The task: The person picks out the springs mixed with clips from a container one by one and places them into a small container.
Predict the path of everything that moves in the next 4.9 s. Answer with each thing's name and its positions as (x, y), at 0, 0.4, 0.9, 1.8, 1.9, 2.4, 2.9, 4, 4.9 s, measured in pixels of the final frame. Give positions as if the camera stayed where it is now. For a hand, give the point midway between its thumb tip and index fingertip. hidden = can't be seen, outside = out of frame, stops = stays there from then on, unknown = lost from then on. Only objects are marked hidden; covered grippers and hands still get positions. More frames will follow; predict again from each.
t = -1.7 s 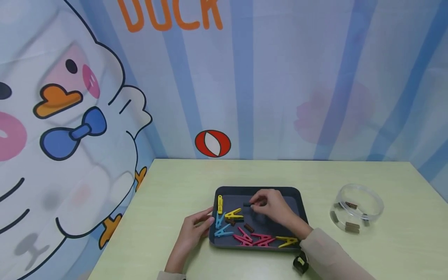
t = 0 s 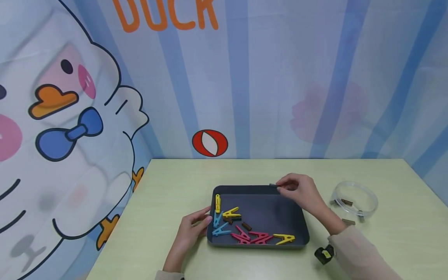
dark green spring: (274, 185) (279, 184) (286, 183) (309, 178) (312, 178) (321, 176) (334, 178) (352, 185) (354, 192)
right hand: (272, 183) (277, 182) (284, 181) (306, 178) (308, 178) (318, 177) (329, 179) (347, 186) (343, 187)

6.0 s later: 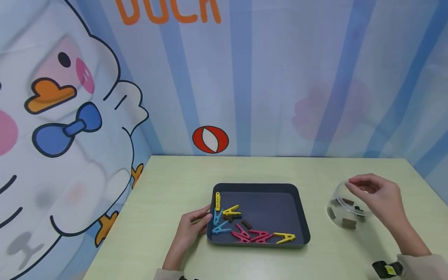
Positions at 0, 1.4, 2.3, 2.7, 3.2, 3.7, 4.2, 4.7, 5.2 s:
right hand: (338, 180) (300, 180) (284, 182) (273, 186) (265, 191) (255, 196) (248, 199) (244, 204) (243, 207)

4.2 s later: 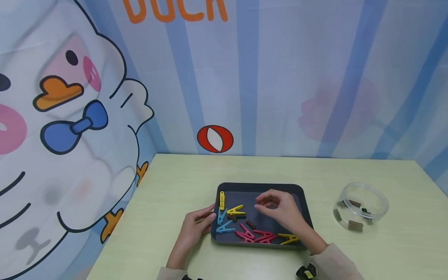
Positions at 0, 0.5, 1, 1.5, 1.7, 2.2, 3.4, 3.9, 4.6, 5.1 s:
brown spring: (251, 225) (251, 225) (251, 225) (251, 225) (251, 225) (250, 224) (251, 223) (251, 222) (252, 218) (256, 216)
right hand: (253, 199) (249, 204) (247, 207) (246, 211) (246, 212) (246, 214) (247, 217) (249, 216) (250, 212) (254, 212)

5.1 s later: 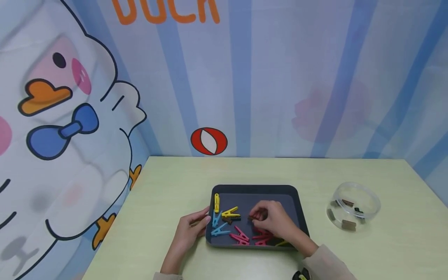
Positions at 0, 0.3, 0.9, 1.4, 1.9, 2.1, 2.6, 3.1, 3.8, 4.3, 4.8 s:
brown spring: (251, 218) (256, 216) (264, 212) (269, 208) (275, 204) (277, 202) (284, 200) (296, 196) (320, 191) (334, 189) (350, 186)
right hand: (249, 213) (253, 211) (261, 208) (266, 204) (271, 201) (272, 200) (279, 196) (291, 192) (312, 189) (325, 185) (339, 183)

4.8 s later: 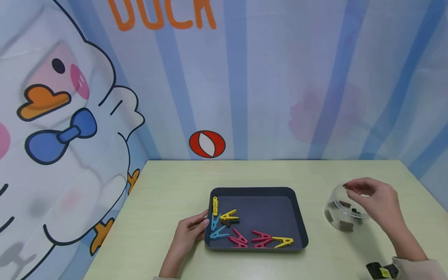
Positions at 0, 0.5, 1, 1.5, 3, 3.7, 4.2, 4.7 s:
brown spring: (346, 187) (348, 187) (353, 190) (338, 218) stops
right hand: (336, 184) (338, 185) (339, 186) (338, 183) (319, 183) (296, 187) (278, 191) (263, 196)

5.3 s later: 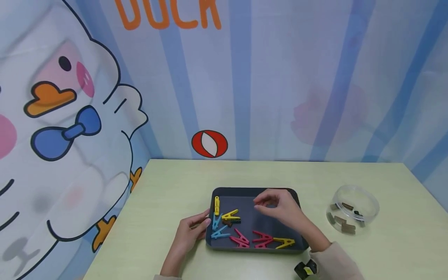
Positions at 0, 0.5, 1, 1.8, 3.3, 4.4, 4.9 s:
right hand: (251, 200) (241, 204) (237, 207) (235, 212) (235, 214) stops

